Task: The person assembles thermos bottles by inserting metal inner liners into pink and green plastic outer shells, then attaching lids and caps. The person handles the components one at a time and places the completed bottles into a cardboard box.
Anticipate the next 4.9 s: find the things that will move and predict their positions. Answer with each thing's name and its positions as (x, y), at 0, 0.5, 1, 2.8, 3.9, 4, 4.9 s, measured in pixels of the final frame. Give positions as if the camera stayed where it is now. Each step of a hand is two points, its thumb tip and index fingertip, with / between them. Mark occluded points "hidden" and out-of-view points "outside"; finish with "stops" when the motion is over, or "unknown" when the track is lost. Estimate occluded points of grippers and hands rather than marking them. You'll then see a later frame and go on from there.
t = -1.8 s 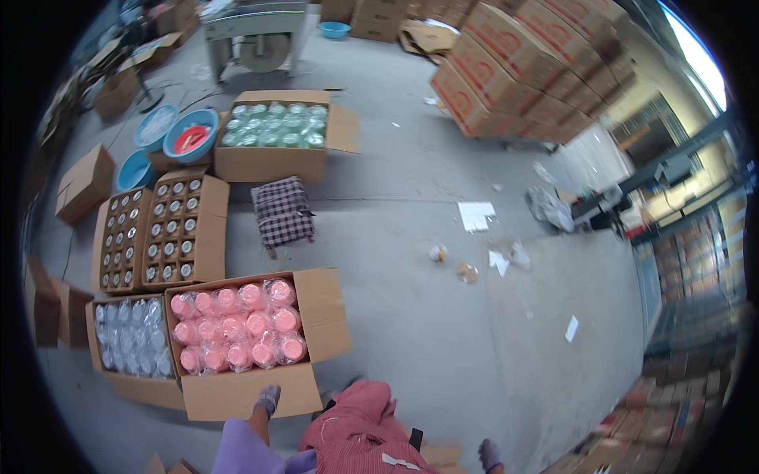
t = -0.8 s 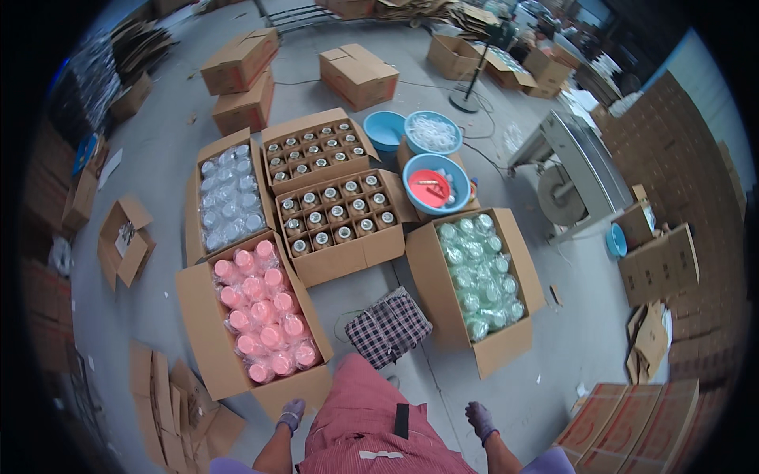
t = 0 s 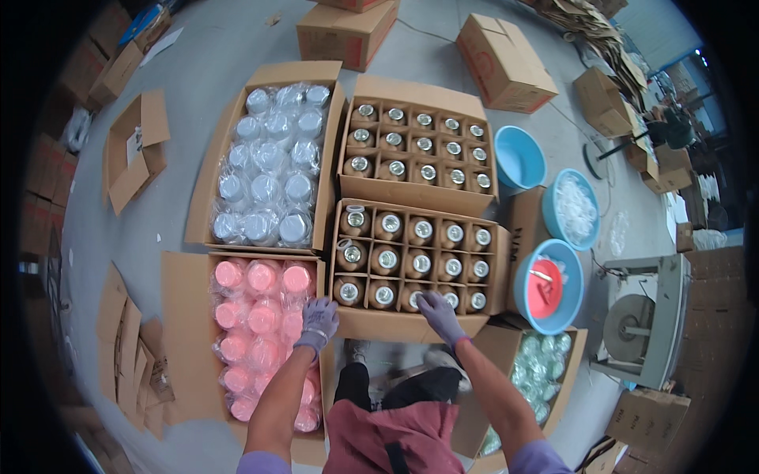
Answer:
bunch of clear plastic bags: hidden hidden hidden (297, 379) (346, 249) (338, 290) (387, 251)
left hand: (336, 315)/(335, 308) (341, 242)/(341, 239) (350, 264)/(351, 256) (282, 398)/(284, 397) (266, 384)/(253, 378) (244, 396)/(241, 392) (203, 372)/(195, 372)
right hand: (420, 299)/(421, 299) (356, 205)/(353, 201) (361, 220)/(356, 211) (295, 362)/(296, 360) (377, 319)/(378, 305) (350, 341)/(348, 327) (420, 302)/(420, 294)

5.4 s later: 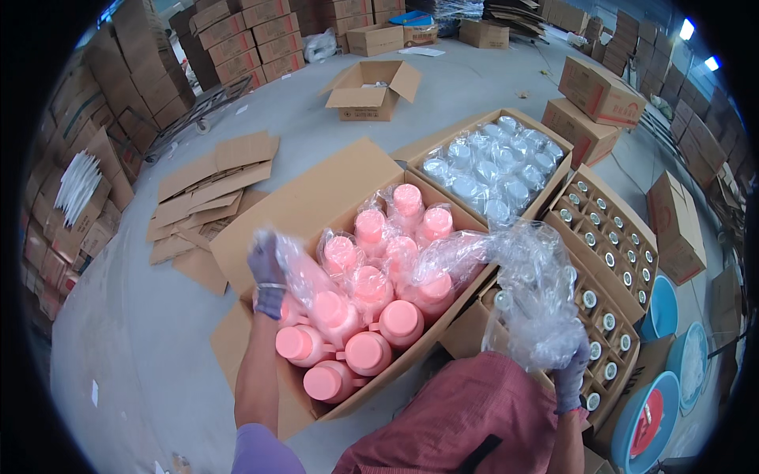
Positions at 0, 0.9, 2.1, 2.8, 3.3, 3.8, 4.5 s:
bunch of clear plastic bags: (531, 296) hidden (487, 317) (585, 401) (585, 401) (586, 385) (585, 359)
left hand: (290, 240)/(288, 234) (334, 235)/(336, 239) (484, 312)/(496, 291) (395, 227)/(398, 193) (382, 173)/(385, 166) (397, 223)/(391, 196) (571, 409)/(583, 403)
right hand: (550, 343)/(557, 334) (521, 357)/(531, 321) (532, 333)/(533, 311) (457, 265)/(447, 233) (447, 236)/(450, 233) (530, 237)/(534, 238) (538, 430)/(554, 418)

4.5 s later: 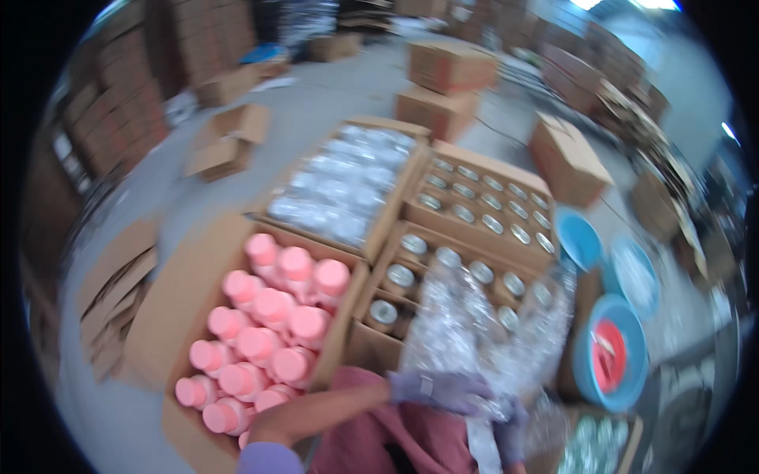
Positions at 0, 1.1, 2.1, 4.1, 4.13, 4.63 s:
bunch of clear plastic bags: (486, 344) outside outside (518, 426) (529, 429) (570, 447)
left hand: (492, 398)/(506, 386) (571, 439)/(573, 438) (602, 424)/(617, 407) (486, 436)/(485, 427) (500, 438)/(500, 429) (546, 461)/(564, 457)
right hand: (487, 414)/(499, 398) outside (599, 457)/(608, 449) outside/(597, 469) outside/(597, 470) (526, 456)/(536, 449)

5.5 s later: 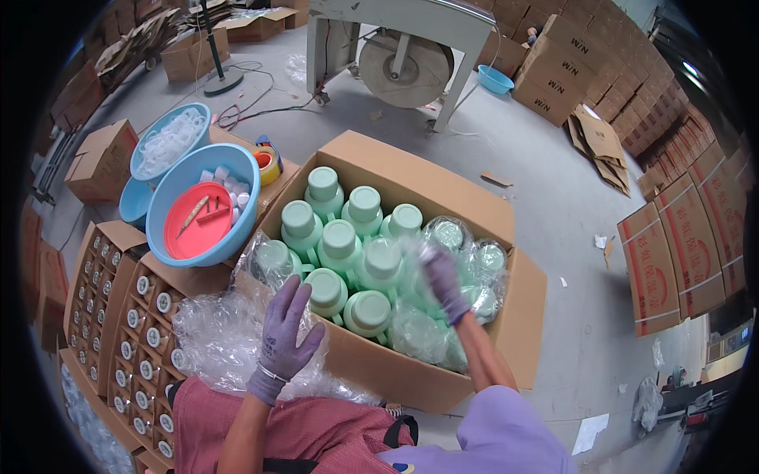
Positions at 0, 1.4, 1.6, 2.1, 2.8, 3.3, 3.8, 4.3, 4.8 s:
green cup cap: hidden (330, 363) (368, 370) (384, 392) (269, 218) (197, 198) stops
bunch of clear plastic bags: (243, 344) (245, 339) (253, 339) (263, 344) (248, 342) (249, 348) (252, 347) (252, 351) (269, 331)
left hand: (320, 328)/(306, 285) (227, 351)/(222, 331) (251, 376)/(245, 364) (254, 352)/(245, 322) (289, 368)/(282, 357) (289, 368)/(282, 356) (292, 323)/(282, 299) (278, 368)/(273, 361) (205, 350)/(186, 322)
right hand: (435, 254)/(431, 246) (250, 400)/(240, 377) (338, 394)/(315, 376) (385, 403)/(359, 369) (272, 229)/(293, 206) (462, 272)/(474, 243) (447, 243)/(447, 223) (457, 345)/(465, 323) (258, 308)/(261, 300)

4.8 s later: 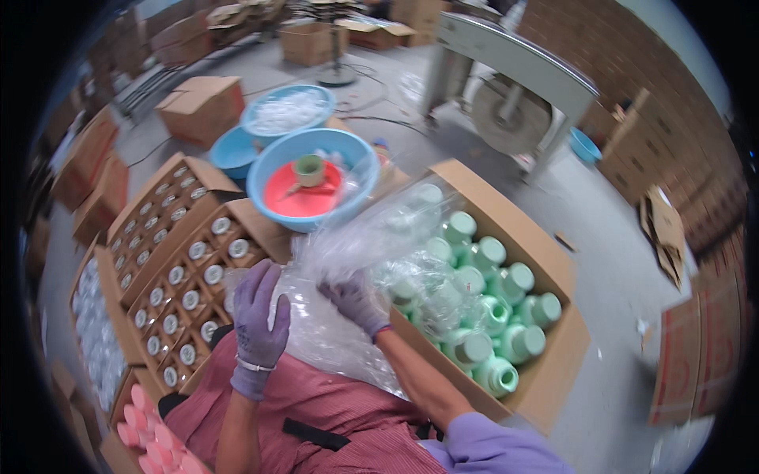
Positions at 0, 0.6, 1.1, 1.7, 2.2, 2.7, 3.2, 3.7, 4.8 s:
pink thermos shell: hidden hidden hidden hidden hidden outside outside (122, 444) (237, 436)
pink cup cap: hidden hidden hidden hidden hidden outside outside outside (174, 360)
red round tray with tools: (302, 190) (302, 190) (302, 190) (309, 198) (311, 181) (207, 226) (184, 294) (173, 292) (173, 292)
green cup cap: (310, 171) (310, 171) (310, 171) (313, 166) (293, 184) (187, 224) (172, 295) (165, 298) (165, 298)
bunch of clear plastic bags: (338, 308) (301, 308) (306, 320) (303, 315) stops
left hand: (278, 303)/(271, 272) (237, 341)/(223, 313) (325, 344)/(319, 331) (191, 426)/(177, 411) (194, 407)/(181, 394) (213, 439)/(199, 430) outside outside (175, 423)/(185, 394)
right hand: (334, 285)/(338, 279) (316, 314)/(320, 286) (320, 336)/(325, 330) (314, 185)/(318, 185) (345, 184)/(345, 184) (239, 216)/(240, 220) (204, 283)/(205, 271) (118, 349)/(124, 374) (233, 404)/(213, 398)

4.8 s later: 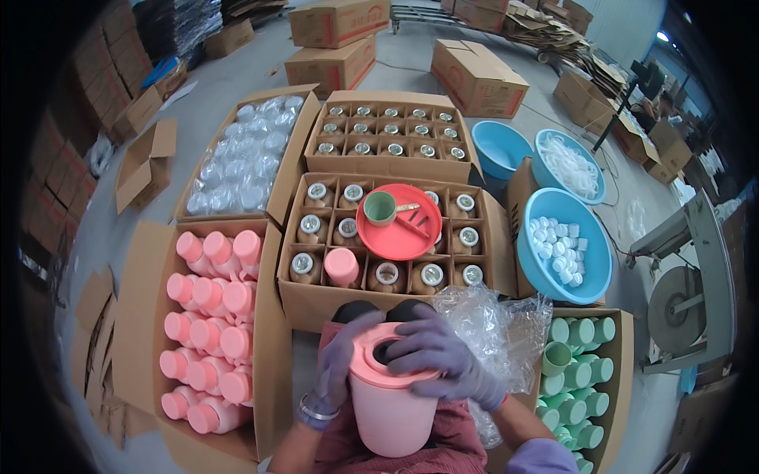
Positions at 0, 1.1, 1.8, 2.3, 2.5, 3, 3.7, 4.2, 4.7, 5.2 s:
pink thermos shell: (394, 409) (394, 392) (394, 392) (394, 392) (394, 392) (394, 392) (395, 416) (436, 422) (443, 385) (430, 398)
pink thermos base with black center: (389, 354) (375, 254) (396, 250) (375, 222) (323, 258) (316, 301) (394, 359) (496, 390) (519, 373) (507, 370)
silver thermos liner: (471, 276) (471, 276) (465, 279) (452, 260) (418, 281) (386, 361) hidden hidden hidden hidden
left hand: (346, 356)/(370, 329) (375, 254)/(374, 244) (383, 256)/(381, 243) (418, 271)/(413, 235) (387, 278)/(379, 238) (304, 317)/(301, 293) (387, 384)/(386, 355) (414, 408)/(428, 382) (410, 407)/(424, 386) (393, 382)/(405, 367)
right hand: (421, 384)/(406, 363) (399, 279)/(423, 230) (459, 289)/(466, 266) (416, 341)/(415, 289) (439, 325)/(448, 270) (391, 363)/(393, 346) (419, 329)/(392, 331) (488, 408)/(495, 366) (513, 334)/(482, 329) (509, 363)/(490, 322)

